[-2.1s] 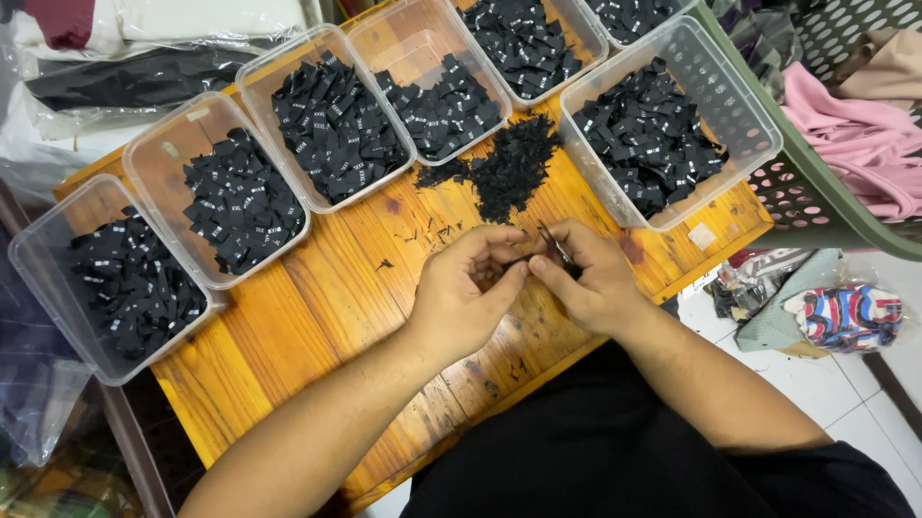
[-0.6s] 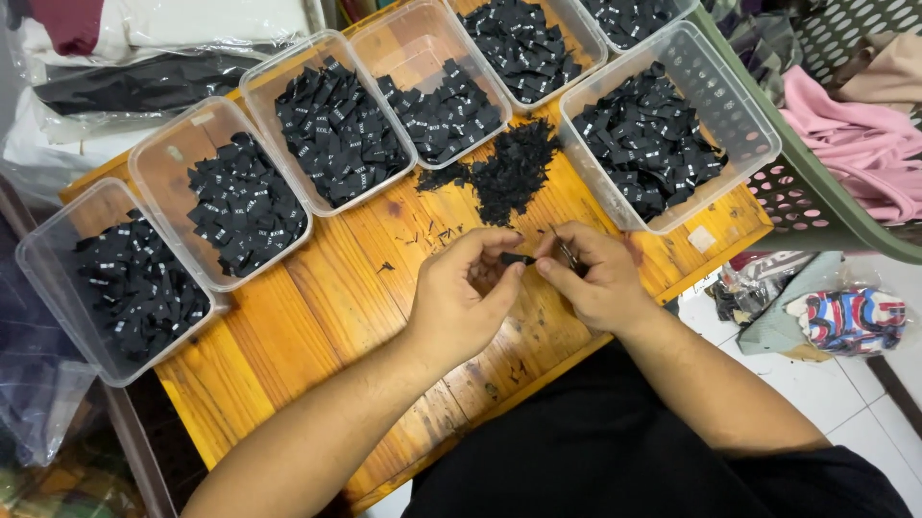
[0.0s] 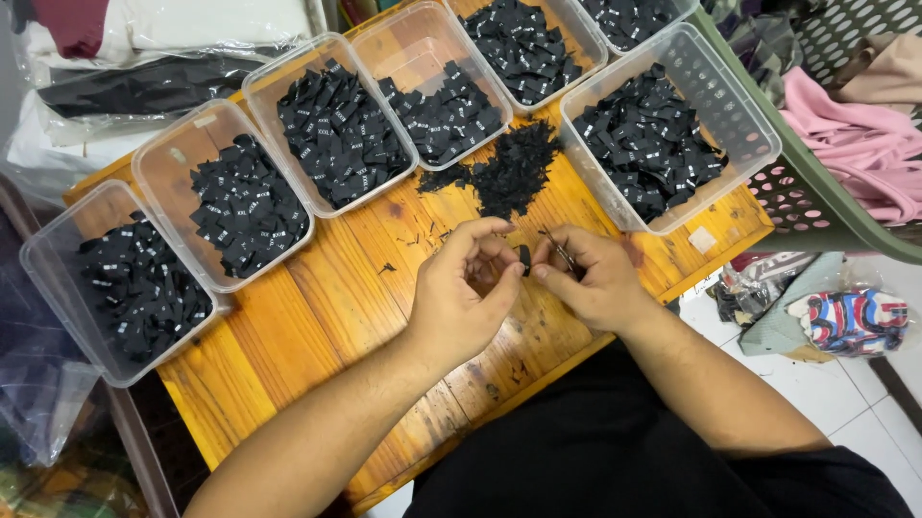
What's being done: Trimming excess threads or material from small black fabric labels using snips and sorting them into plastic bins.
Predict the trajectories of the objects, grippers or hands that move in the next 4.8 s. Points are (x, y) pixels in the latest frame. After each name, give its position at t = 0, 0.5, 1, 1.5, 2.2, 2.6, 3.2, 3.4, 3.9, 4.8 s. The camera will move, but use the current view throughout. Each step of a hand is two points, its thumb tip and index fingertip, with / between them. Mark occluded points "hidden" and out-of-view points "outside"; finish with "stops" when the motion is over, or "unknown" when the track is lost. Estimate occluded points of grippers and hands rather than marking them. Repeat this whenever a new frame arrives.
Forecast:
small black fabric label: (524, 259) (527, 263) (533, 261) (532, 261) (532, 261) (538, 268) (543, 275) (544, 276) (531, 263) (530, 256)
left hand: (517, 270)/(513, 231) (521, 276)/(519, 237) (530, 278)/(528, 246) (523, 269)/(525, 258) (527, 269)/(528, 267) (532, 278)/(531, 273) (533, 287)/(538, 282) (534, 288)/(539, 283) (522, 274)/(527, 269) (531, 264)/(528, 250)
right hand: (535, 268)/(534, 257) (537, 265)/(535, 253) (535, 264)/(537, 253) (536, 262)/(538, 250) (549, 255)/(535, 255) (564, 248)/(536, 253) (565, 248)/(536, 256) (569, 244)/(534, 255) (572, 242)/(537, 253) (534, 253)/(532, 243)

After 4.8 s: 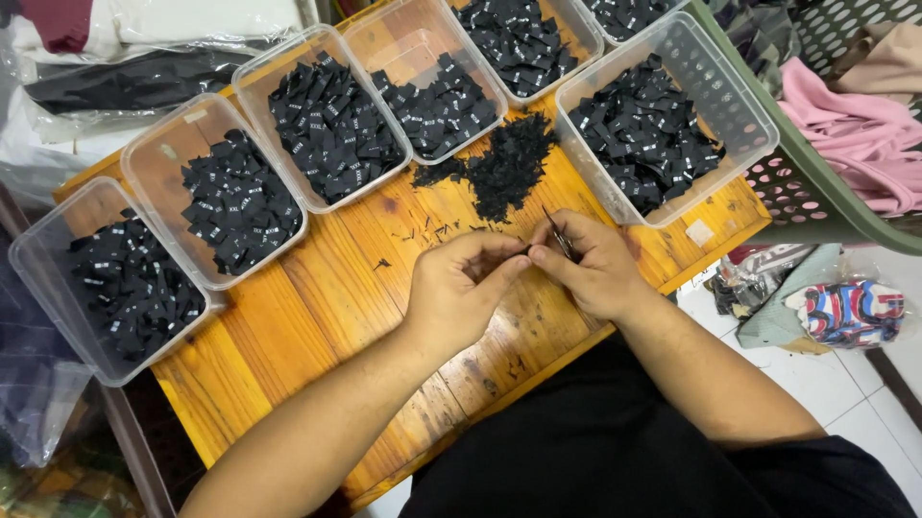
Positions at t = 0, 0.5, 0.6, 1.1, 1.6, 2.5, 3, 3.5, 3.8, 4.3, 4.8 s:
black metal thread snips: (562, 239) (539, 242) (533, 246) (530, 248) (529, 250) (529, 249) (529, 250) (539, 240) (554, 240) (570, 237) (578, 222)
small black fabric label: (526, 250) (512, 237) (514, 239) (515, 242) (516, 244) (517, 245) (519, 246) (522, 247) (526, 250) (527, 250) (533, 244)
left hand: (527, 258)/(525, 244) (506, 241)/(508, 232) (507, 243)/(509, 234) (510, 245)/(510, 238) (510, 248)/(511, 237) (514, 252)/(516, 241) (513, 253)/(512, 243) (515, 251)/(515, 242) (521, 253)/(520, 241) (520, 257)/(513, 214) (484, 241)/(513, 222)
right hand: (530, 247)/(528, 238) (547, 247)/(527, 263) (538, 255)/(523, 262) (538, 251)/(525, 264) (538, 256)/(523, 265) (540, 252)/(528, 269) (538, 251)/(528, 267) (543, 250)/(529, 265) (563, 242)/(538, 259) (548, 253)/(541, 246) (551, 235)/(548, 237)

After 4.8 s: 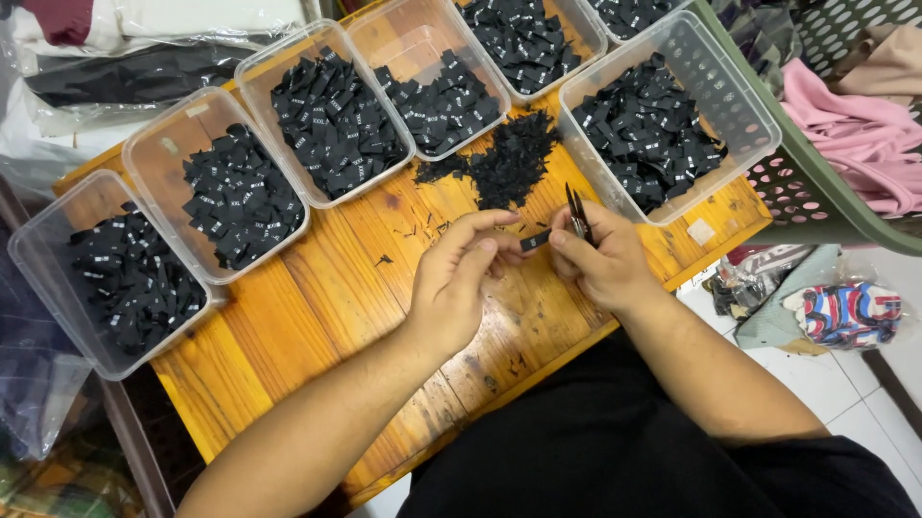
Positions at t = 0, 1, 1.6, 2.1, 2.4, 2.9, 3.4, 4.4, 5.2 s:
black metal thread snips: (579, 219) (567, 241) (589, 176) (579, 202) (752, 109) (648, 146) (677, 130) (595, 259) (536, 243)
small black fabric label: (534, 240) (521, 249) (531, 144) hidden hidden hidden hidden hidden hidden
small black fabric label: hidden hidden hidden hidden hidden hidden hidden (530, 237) (501, 226)
small bunch of black fabric labels: hidden hidden hidden hidden hidden hidden hidden (528, 242) (487, 224)
left hand: (486, 237)/(515, 218) (484, 231)/(498, 211) (420, 234)/(422, 182) (430, 233)/(438, 182) (441, 227)/(454, 189) (440, 234)/(459, 208) (447, 238)/(477, 219) (516, 249)/(518, 226) (486, 226)/(475, 198)
right hand: (552, 232)/(549, 234) (534, 249)/(538, 245) (537, 155)/(541, 151) (530, 182)/(523, 172) (721, 95)/(698, 92) (639, 164)/(628, 137) (655, 141)/(646, 123) (547, 245)/(556, 202) (533, 246)/(522, 224)

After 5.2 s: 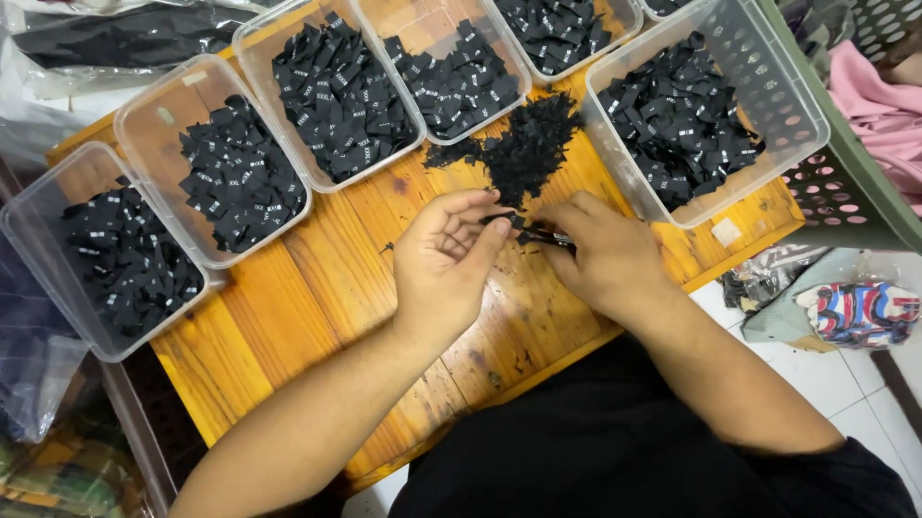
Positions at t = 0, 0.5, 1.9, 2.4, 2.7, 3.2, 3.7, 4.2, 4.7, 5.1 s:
black metal thread snips: (550, 237) (591, 301) (594, 290) (600, 248) (596, 241) (604, 239) (564, 234) (550, 246) stops
small black fabric label: (516, 223) (539, 263) (540, 261) (547, 234) (543, 231) (541, 239) (531, 228) (530, 233) stops
small bunch of black fabric labels: (501, 220) (522, 253) (503, 248) (501, 246) (501, 244) (505, 253) (489, 244) (488, 250) stops
left hand: (499, 222)/(489, 191) (509, 244)/(526, 234) (535, 250)/(529, 218) (527, 240)/(532, 225) (533, 245)/(533, 232) (546, 253)/(539, 232) (522, 235)/(525, 226) (523, 235)/(524, 229) (526, 236)/(527, 231) (532, 242)/(532, 237)
right hand: (547, 241)/(537, 217) (560, 267)/(557, 263) (545, 279)/(552, 263) (561, 229)/(561, 236) (551, 230)/(552, 230) (553, 236)/(557, 232) (583, 233)/(550, 236) (562, 255)/(539, 262) (561, 257)/(546, 273) (560, 256)/(548, 275)

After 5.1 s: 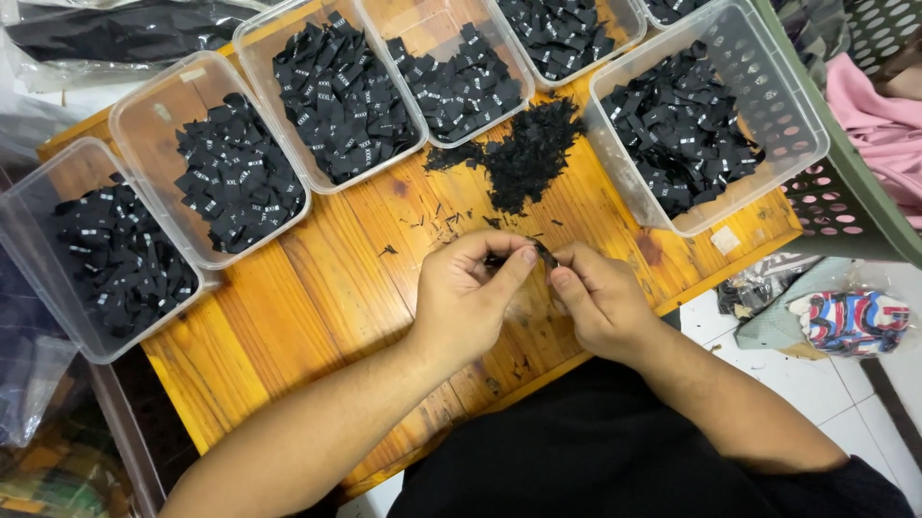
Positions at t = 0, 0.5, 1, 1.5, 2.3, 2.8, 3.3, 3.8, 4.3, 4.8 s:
black metal thread snips: (547, 256) (548, 258) (582, 234) (588, 240) (645, 27) (589, 244) (579, 267) (576, 224) (596, 231) (597, 227)
small black fabric label: hidden hidden hidden (522, 269) (519, 261) (523, 257) (525, 251) (534, 236) (532, 248) (546, 242)
left hand: (533, 249)/(533, 244) (533, 253)/(533, 248) (501, 239)/(532, 234) (510, 261)/(540, 246) (504, 257)/(537, 231) (509, 267)/(536, 214) (511, 263)/(528, 206) (533, 245)/(535, 232) (537, 258)/(529, 249) (541, 250)/(544, 236)
right hand: (560, 263)/(548, 282) (560, 259)/(548, 285) (566, 250)/(555, 243) (556, 254)/(557, 247) (626, 33)/(616, 34) (551, 247)/(549, 220) (540, 262)/(541, 253) (547, 240)/(548, 244) (561, 246)/(553, 231) (562, 247)/(555, 234)

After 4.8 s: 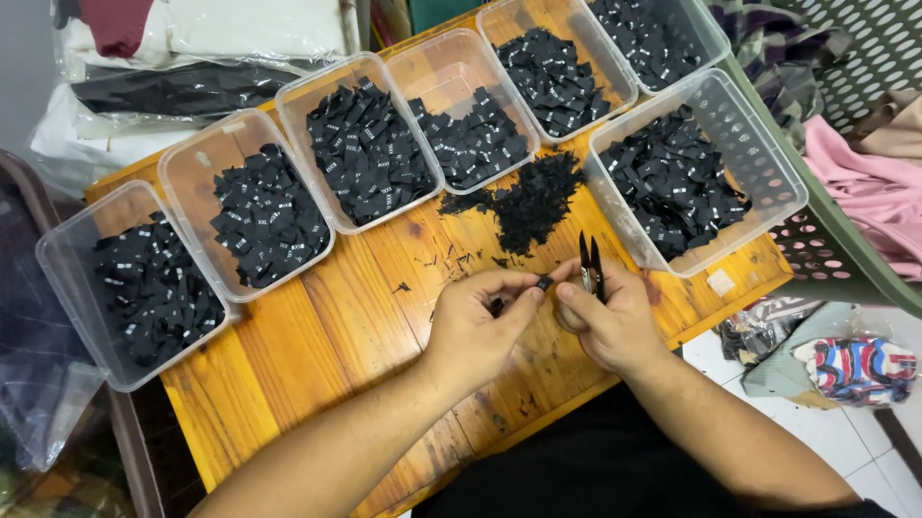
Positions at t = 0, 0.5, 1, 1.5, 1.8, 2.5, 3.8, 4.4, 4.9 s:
black metal thread snips: (592, 269) (579, 285) (553, 291) (551, 292) (553, 291) (595, 291) (540, 286) (536, 290) (546, 285)
small black fabric label: (545, 282) (534, 273) (530, 278) (531, 282) (533, 282) (535, 286) (522, 273) stops
left hand: (540, 289)/(543, 276) (530, 279)/(532, 273) (527, 282)/(530, 280) (527, 284)/(528, 284) (531, 286)/(531, 284) (530, 285)/(530, 270) (523, 278)/(521, 269) stops
right hand: (560, 287)/(554, 275) (595, 276)/(548, 282) (561, 292)/(544, 296) (560, 289)/(544, 299) (557, 289)/(541, 301) (563, 299)/(558, 283) (555, 296)/(537, 315) (550, 290)/(537, 319) (559, 290)/(537, 318)

